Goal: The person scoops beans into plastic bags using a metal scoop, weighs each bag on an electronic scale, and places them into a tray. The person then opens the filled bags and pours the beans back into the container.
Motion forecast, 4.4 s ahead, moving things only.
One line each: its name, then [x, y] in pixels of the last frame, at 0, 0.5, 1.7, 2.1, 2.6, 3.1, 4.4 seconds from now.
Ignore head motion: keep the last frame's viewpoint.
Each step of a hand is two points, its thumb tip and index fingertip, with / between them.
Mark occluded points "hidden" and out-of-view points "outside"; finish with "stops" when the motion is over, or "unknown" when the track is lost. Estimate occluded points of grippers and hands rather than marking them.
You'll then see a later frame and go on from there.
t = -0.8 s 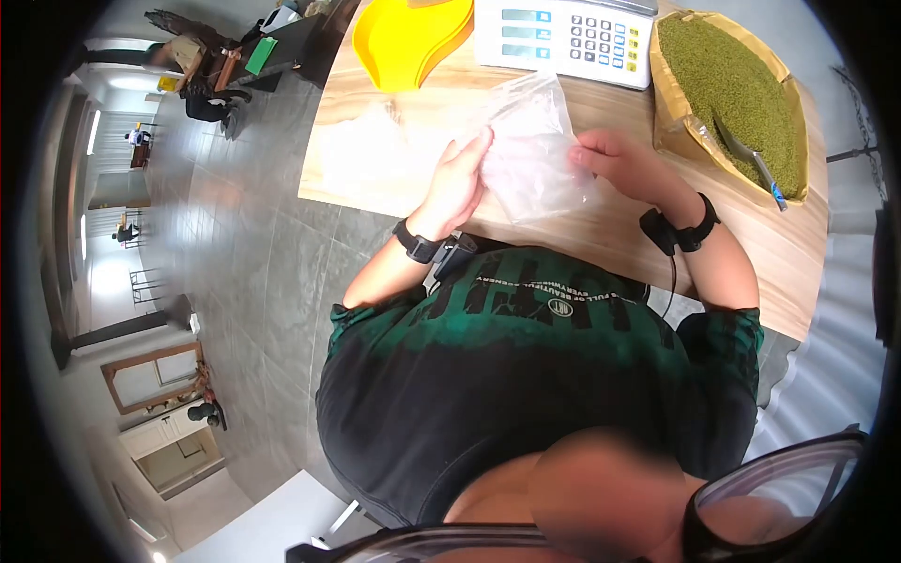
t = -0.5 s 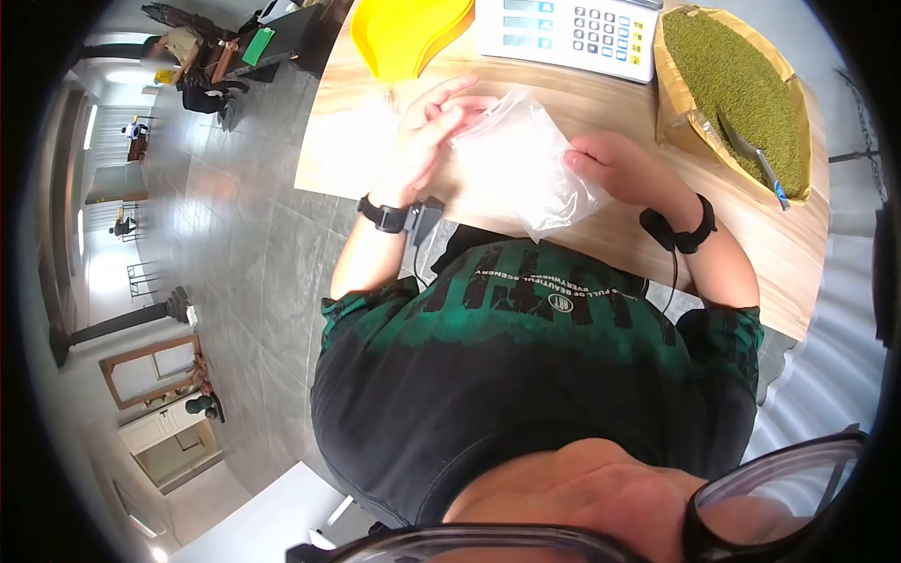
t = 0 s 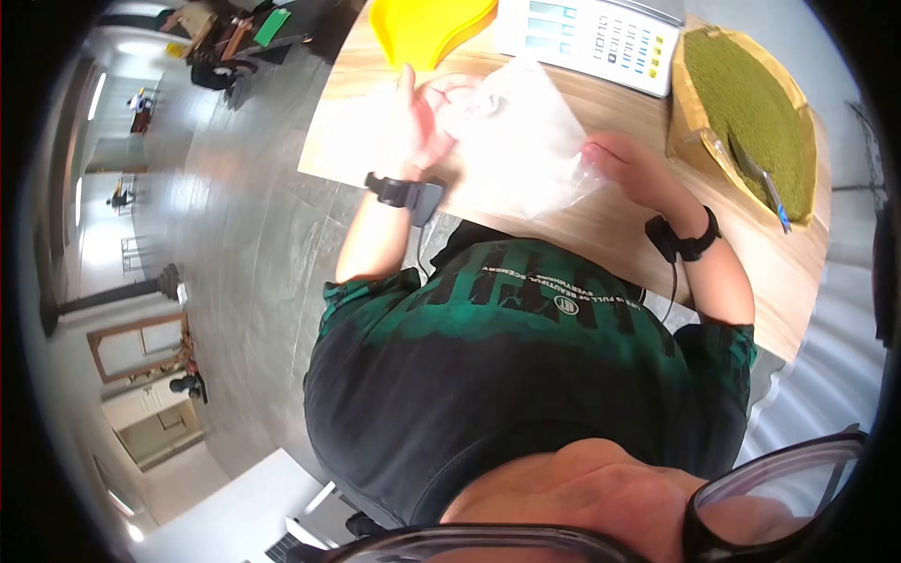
empty clear plastic bag: [521, 137] [278, 94] [366, 90] stops
clear plastic bag for mung beans: hidden hidden outside outside [617, 58] [705, 138] [823, 171]
left hand: [435, 72]/[480, 83] [292, 115]/[287, 84] outside outside outside/[621, 15] [693, 86]/[686, 82] [608, 141]/[607, 168]
right hand: [588, 151]/[587, 162] [581, 152]/[575, 164] [588, 156]/[581, 163] [590, 151]/[582, 158] [657, 91]/[618, 61] [746, 186]/[735, 145] [854, 201]/[853, 188]

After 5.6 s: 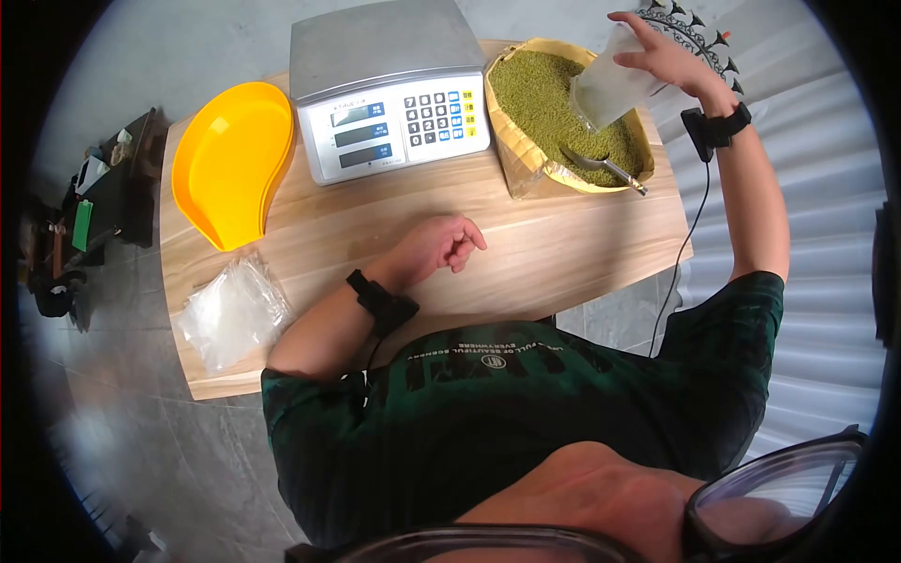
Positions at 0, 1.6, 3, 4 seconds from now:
clear plastic bag for mung beans: [614, 82] [618, 70] [636, 100] [596, 114]
left hand: [462, 219]/[478, 248] [462, 216]/[480, 248] [466, 225]/[478, 245] [487, 244]/[499, 217]
right hand: [620, 54]/[610, 20] [651, 52]/[658, 55] [668, 88]/[676, 86] [646, 118]/[638, 107]

